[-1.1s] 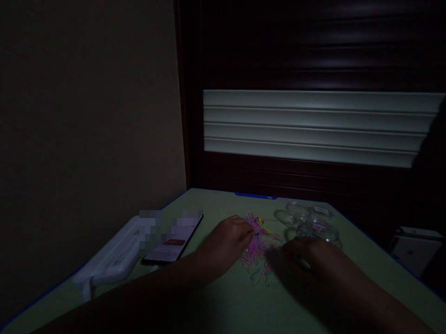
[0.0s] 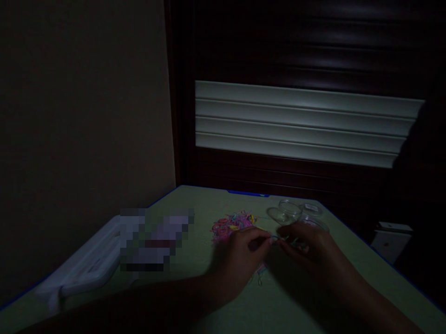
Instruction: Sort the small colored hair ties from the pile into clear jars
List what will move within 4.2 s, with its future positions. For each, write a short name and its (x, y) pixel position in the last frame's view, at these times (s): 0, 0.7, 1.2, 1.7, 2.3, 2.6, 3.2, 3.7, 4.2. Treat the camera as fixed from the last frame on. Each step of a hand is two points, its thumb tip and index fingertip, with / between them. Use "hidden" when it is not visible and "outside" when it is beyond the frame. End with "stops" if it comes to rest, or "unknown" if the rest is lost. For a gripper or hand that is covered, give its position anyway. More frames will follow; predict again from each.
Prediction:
light blue hair tie: (275, 239) (276, 241) (295, 220) (313, 221) hidden hidden hidden hidden hidden
left hand: (270, 241)/(275, 241) (273, 245)/(278, 244) (273, 243)/(278, 244) (272, 244)/(278, 246) (272, 245)/(279, 246) (271, 245)/(278, 248) (239, 226)/(242, 230) (219, 229)/(221, 235) (221, 231)/(219, 239)
right hand: (282, 242)/(276, 237) (287, 245)/(278, 246) (306, 230)/(298, 228) (329, 231)/(320, 230) (302, 232)/(293, 230) (289, 249)/(285, 257) (277, 257)/(280, 274) stops

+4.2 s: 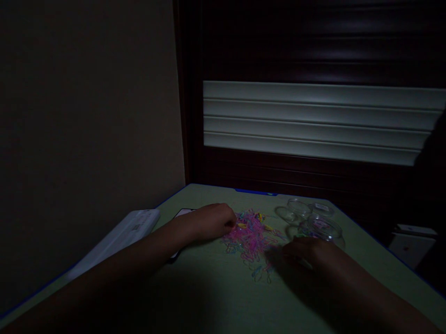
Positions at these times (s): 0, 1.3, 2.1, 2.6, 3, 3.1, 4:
peach hair tie: hidden (280, 246) (282, 248) (284, 246) (316, 219) (322, 221) hidden
left hand: (230, 228)/(228, 236) (278, 244)/(285, 249) (283, 252)/(287, 253) (283, 253)/(287, 253) (281, 253)/(285, 255) stops
right hand: (286, 257)/(290, 276) (295, 243)/(297, 255) (286, 253)/(279, 254) (293, 249)/(286, 253) (324, 224)/(316, 222) (333, 226)/(324, 225) (297, 242)/(289, 246)

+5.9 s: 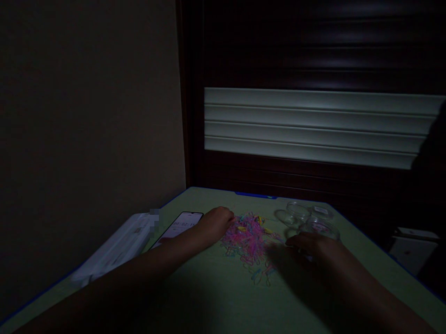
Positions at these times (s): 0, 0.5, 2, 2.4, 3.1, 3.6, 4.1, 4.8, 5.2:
pink hair tie: hidden hidden (283, 249) (294, 237) hidden hidden hidden hidden hidden
left hand: (234, 220)/(232, 227) (237, 215)/(233, 223) (279, 256)/(287, 255) (278, 254)/(284, 255) (277, 255)/(282, 257) (277, 257)/(282, 258) (227, 217)/(229, 224) (223, 225)/(225, 227) (224, 221)/(227, 225)
right hand: (298, 254)/(293, 263) (295, 253)/(296, 265) (291, 256)/(279, 254) (305, 240)/(293, 242) (340, 233)/(324, 228) (295, 246)/(288, 252) (296, 256)/(295, 267) (293, 255)/(292, 266) (290, 254)/(292, 267)

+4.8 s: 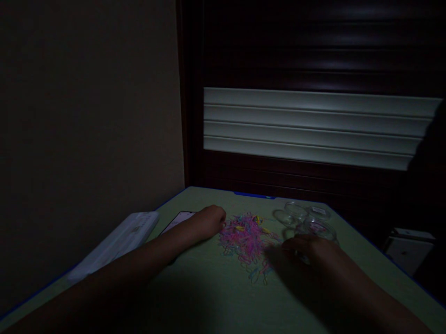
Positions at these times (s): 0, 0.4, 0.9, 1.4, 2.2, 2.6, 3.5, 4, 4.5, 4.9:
coral pink hair tie: hidden hidden (262, 233) (271, 247) (278, 251) hidden hidden hidden hidden hidden
left hand: (221, 225)/(223, 227) (222, 221)/(225, 225) (260, 232)/(261, 233) (271, 249)/(275, 249) (277, 257)/(281, 257) (272, 255)/(279, 256) (272, 258)/(280, 261) (245, 223)/(250, 227) (240, 224)/(242, 230) (242, 229)/(241, 234)
right hand: (290, 255)/(289, 266) (288, 254)/(289, 266) (297, 251)/(297, 262) (282, 250)/(281, 260) (288, 255)/(279, 257) (319, 236)/(306, 229) (306, 238)/(296, 236) (286, 251)/(285, 265) (287, 255)/(289, 274) (286, 255)/(289, 274)

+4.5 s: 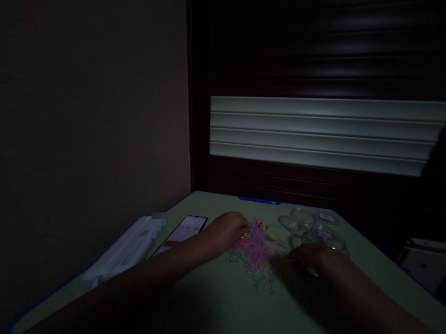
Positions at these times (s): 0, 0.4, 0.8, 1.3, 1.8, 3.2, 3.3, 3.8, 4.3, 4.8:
yellow hair tie: (246, 235) (246, 235) (246, 229) (268, 234) (282, 254) (303, 235) hidden hidden hidden hidden
left hand: (246, 230)/(247, 235) (247, 235)/(247, 240) (244, 230)/(243, 237) (268, 237)/(274, 237) (281, 258)/(288, 257) (280, 261)/(286, 263) (279, 261)/(285, 263) (279, 262)/(285, 267) (274, 251)/(280, 254) (273, 239)/(271, 240)
right hand: (294, 263)/(297, 283) (293, 263)/(297, 284) (293, 263)/(300, 288) (304, 254)/(303, 267) (293, 254)/(285, 257) (315, 245)/(306, 248) (326, 243)/(315, 243) (342, 249)/(326, 244) (302, 252)/(292, 255) (305, 256)/(300, 265)

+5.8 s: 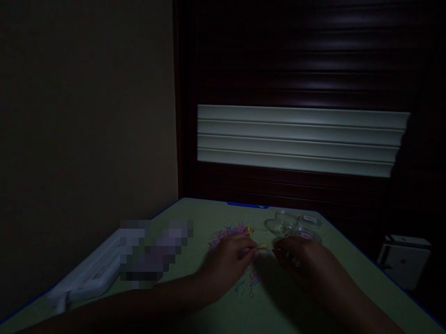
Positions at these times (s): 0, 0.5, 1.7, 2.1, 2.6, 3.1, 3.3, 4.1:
yellow hair tie: (262, 247) (261, 254) (266, 264) hidden hidden hidden hidden hidden
left hand: (254, 248)/(261, 252) (255, 257)/(260, 259) (260, 268)/(266, 271) (258, 265)/(265, 269) (258, 266)/(264, 271) (254, 259)/(260, 263) (249, 242)/(253, 245) (248, 229)/(250, 234)
right hand: (284, 254)/(280, 265) (276, 259)/(265, 250) (278, 269)/(273, 274) (294, 247)/(287, 253) (322, 248)/(312, 250) (283, 258)/(278, 266) (285, 262)/(280, 272) (283, 259)/(281, 269)

